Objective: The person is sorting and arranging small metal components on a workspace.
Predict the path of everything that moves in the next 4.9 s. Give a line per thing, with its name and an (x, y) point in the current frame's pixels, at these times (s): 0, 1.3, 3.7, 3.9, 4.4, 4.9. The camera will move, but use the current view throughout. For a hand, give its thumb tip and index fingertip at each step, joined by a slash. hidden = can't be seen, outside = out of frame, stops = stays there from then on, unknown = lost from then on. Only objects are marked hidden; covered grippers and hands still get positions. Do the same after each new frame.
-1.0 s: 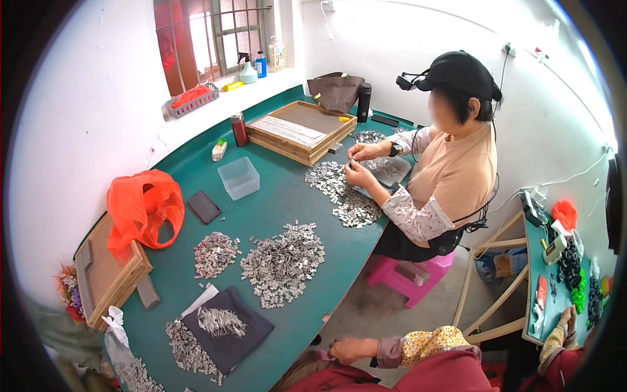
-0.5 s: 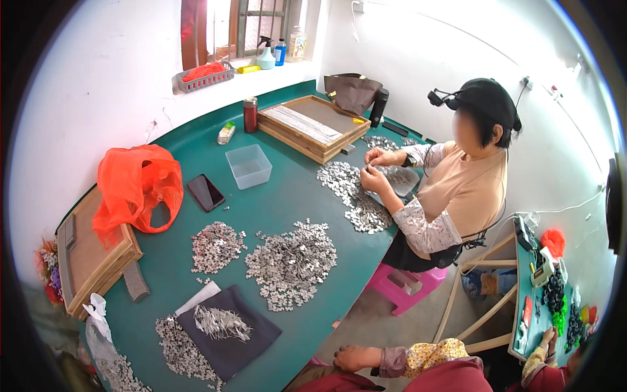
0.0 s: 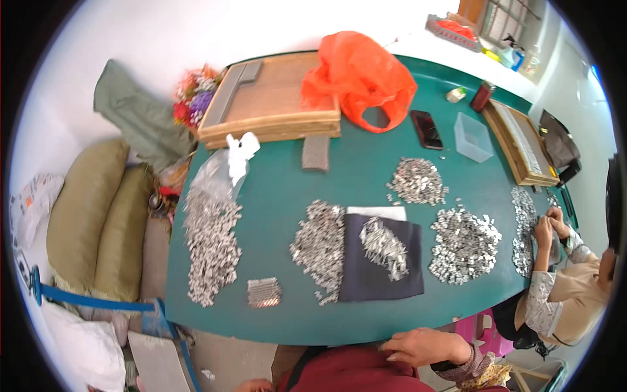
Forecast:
small strip of metal links on pins: hidden (303, 316) (300, 320) (301, 321) (298, 323) (281, 325)
left hand: outside/(276, 389) (305, 322)/(307, 312) (307, 325)/(307, 314) (308, 326)/(308, 318) (307, 327)/(306, 324) (287, 326)/(287, 323)
right hand: (389, 358)/(382, 350) (353, 323)/(351, 320) (424, 282)/(424, 273) (385, 293)/(382, 285) (321, 299)/(320, 296) (322, 305)/(321, 302)

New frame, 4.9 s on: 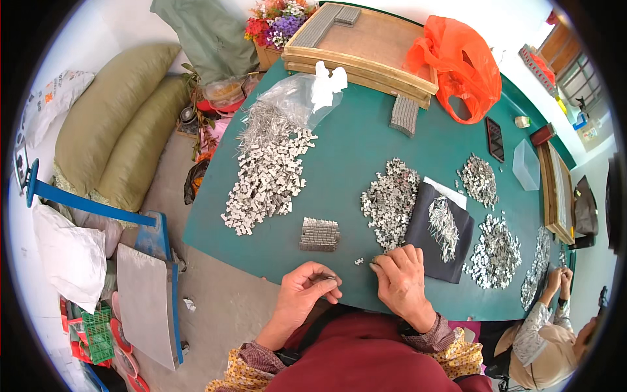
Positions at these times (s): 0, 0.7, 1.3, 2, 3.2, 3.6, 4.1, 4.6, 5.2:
small strip of metal links on pins: (325, 278) (330, 271) (335, 271) (334, 271) (359, 255) (367, 243) (359, 243) (345, 249) (336, 255)
left hand: (333, 281)/(333, 277) (336, 275)/(337, 271) (339, 274)/(342, 270) (337, 274)/(340, 269) (364, 260)/(366, 256) (370, 249)/(372, 245) (363, 249)/(366, 241) (349, 252)/(350, 250) (340, 258)/(342, 256)
right hand: (375, 268)/(377, 264) (351, 272)/(352, 265) (360, 272)/(357, 265) (384, 268)/(381, 264) (378, 256)/(380, 255) (382, 245)/(384, 244) (374, 244)/(374, 242) (378, 228)/(377, 223) (366, 235)/(371, 233)

